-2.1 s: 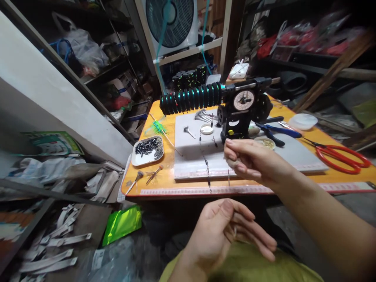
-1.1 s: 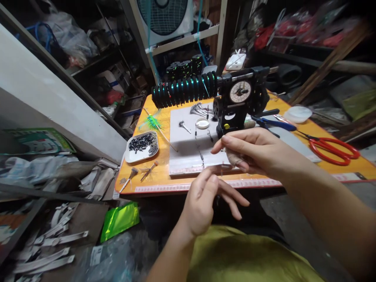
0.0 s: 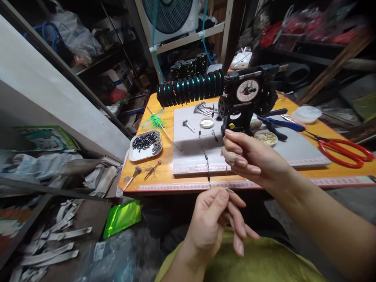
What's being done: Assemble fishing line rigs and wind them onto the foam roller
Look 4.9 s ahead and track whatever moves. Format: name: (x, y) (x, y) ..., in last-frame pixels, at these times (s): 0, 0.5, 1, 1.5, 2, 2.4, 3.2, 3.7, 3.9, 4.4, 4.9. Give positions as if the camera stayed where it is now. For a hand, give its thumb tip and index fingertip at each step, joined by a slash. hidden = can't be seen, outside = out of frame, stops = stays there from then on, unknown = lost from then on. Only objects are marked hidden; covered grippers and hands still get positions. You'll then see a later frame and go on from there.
fishing line rig with dark sinker and beads: (227, 177) (227, 181) (228, 184) (220, 149) (225, 170) (226, 173) (222, 166) (215, 153) (215, 160) (222, 128) (225, 151)
left hand: (221, 188)/(241, 207) (219, 195)/(238, 217) (222, 198)/(243, 218) (228, 155)/(231, 147) (227, 176)/(228, 188) (228, 186)/(236, 197) (214, 186)/(227, 184) (208, 191)/(199, 174) (206, 172)/(207, 159) (230, 117)/(234, 135) (227, 140)/(234, 154)
right hand: (223, 131)/(240, 151) (225, 132)/(241, 152) (228, 130)/(242, 151) (228, 131)/(216, 146) (221, 135)/(233, 154) (221, 134)/(232, 153) (235, 119)/(226, 125) (210, 110)/(212, 115) (215, 101)/(215, 116) (220, 98)/(212, 111) (220, 102)/(221, 113)

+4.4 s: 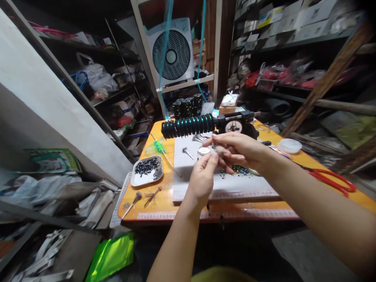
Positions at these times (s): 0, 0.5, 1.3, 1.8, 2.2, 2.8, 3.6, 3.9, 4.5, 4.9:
fishing line rig with dark sinker and beads: (215, 161) (219, 181) (217, 195) (219, 195) (217, 198) stops
left hand: (220, 153)/(225, 167) (219, 171)/(227, 184) (210, 143)/(219, 147) (217, 139)/(219, 151) (217, 154)/(221, 166) (214, 168)/(223, 178) (217, 171)/(225, 183) (213, 146)/(212, 138) (214, 139)/(216, 144) (216, 144)/(216, 151)
right hand: (211, 137)/(206, 146) (212, 139)/(214, 147) (213, 138)/(210, 148) (213, 127)/(209, 136) (209, 127)/(218, 134) (209, 129)/(216, 137) (209, 130)/(207, 137) (210, 126)/(205, 134) (213, 129)/(205, 137) (209, 130)/(210, 137)

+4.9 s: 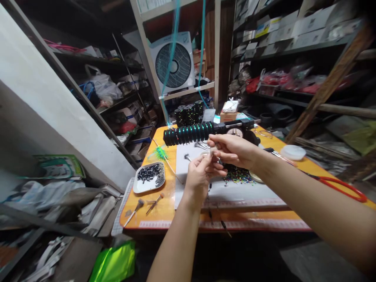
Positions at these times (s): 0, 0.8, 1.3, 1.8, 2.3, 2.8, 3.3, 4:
fishing line rig with dark sinker and beads: (219, 208) (218, 206) (216, 205) (217, 205) (217, 205) (216, 206) (228, 207) (221, 212)
left hand: (216, 153)/(217, 159) (214, 173)/(219, 177) (208, 186)/(206, 185) (209, 188)/(207, 188) (213, 187)/(210, 185) (214, 188)/(212, 180) (230, 212)/(243, 240) (232, 225)/(249, 224)
right hand: (209, 137)/(211, 145) (208, 157)/(209, 163) (211, 167)/(214, 173) (210, 169)/(214, 174) (208, 151)/(208, 152) (216, 152)/(221, 165) (223, 171)/(224, 185) (224, 182)/(223, 195)

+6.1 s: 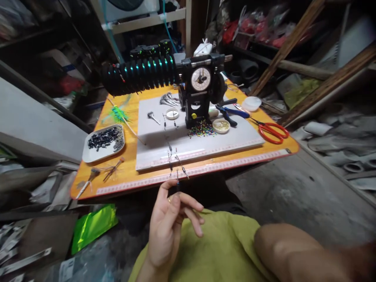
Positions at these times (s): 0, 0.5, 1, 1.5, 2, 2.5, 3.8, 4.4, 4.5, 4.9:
fishing line rig with dark sinker and beads: (183, 168) (183, 170) (178, 174) (177, 173) (177, 173) (174, 173) (173, 175) (176, 173) (178, 173) (179, 176)
left hand: (178, 195)/(177, 186) (178, 194)/(177, 185) (175, 197)/(170, 194) (176, 197)/(172, 200) (176, 198)/(171, 197) (175, 199)/(172, 199) (170, 201)/(167, 202) (177, 201)/(175, 203) (178, 203)/(177, 204) (180, 207)/(179, 209)

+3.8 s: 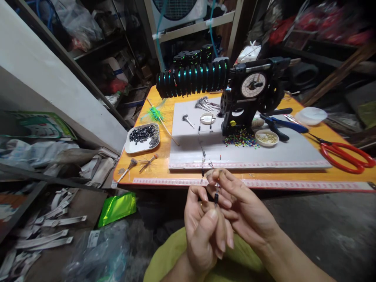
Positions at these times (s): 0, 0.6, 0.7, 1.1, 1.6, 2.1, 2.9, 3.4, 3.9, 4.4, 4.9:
fishing line rig with dark sinker and beads: (216, 181) (218, 180) (219, 180) (220, 183) (220, 183) (218, 182) (218, 181) (218, 179) (223, 175) (225, 154) (220, 133)
fishing line rig with dark sinker and beads: (204, 154) (204, 154) (204, 154) (204, 154) (204, 154) (204, 154) (204, 154) (204, 154) (204, 154) (201, 148) (203, 129)
left hand: (210, 207)/(208, 207) (216, 209)/(213, 211) (216, 211)/(214, 212) (217, 216)/(216, 218) (217, 218)/(216, 217) (213, 214)/(214, 215) (214, 212)/(214, 213) (219, 190)/(216, 195) (199, 173)/(199, 172) (187, 64)/(189, 63) (190, 51)/(185, 65)
right hand: (219, 177)/(213, 177) (223, 159)/(221, 168) (224, 162)/(223, 171) (226, 168)/(224, 179) (224, 173)/(222, 185) (223, 170)/(217, 177) (220, 173)/(218, 181) (252, 75)/(241, 73) (208, 52)/(208, 72) (191, 55)/(206, 79) (194, 61)/(206, 75)

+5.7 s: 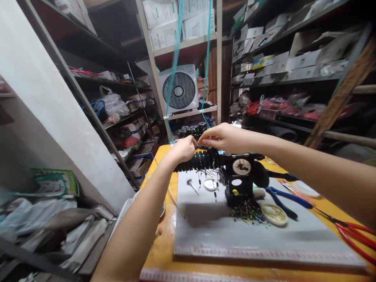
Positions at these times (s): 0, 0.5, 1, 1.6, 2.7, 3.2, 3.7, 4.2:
fishing line rig with dark sinker and beads: (215, 193) (218, 185) (218, 184) (210, 179) (212, 179) (209, 176) stops
fishing line rig with dark sinker and beads: (200, 183) (200, 181) (200, 180) (206, 175) (208, 175) (206, 174) hidden hidden
left hand: (191, 145)/(197, 147) (192, 144)/(197, 146) (193, 141)/(197, 145) (188, 165)/(200, 152) (202, 169)/(211, 148) stops
right hand: (204, 141)/(200, 145) (221, 151)/(206, 148) (218, 169)/(211, 160) (213, 161)/(211, 151) (232, 214)/(229, 215) (235, 211)/(233, 214) (213, 144)/(214, 147) (211, 145)/(213, 148)

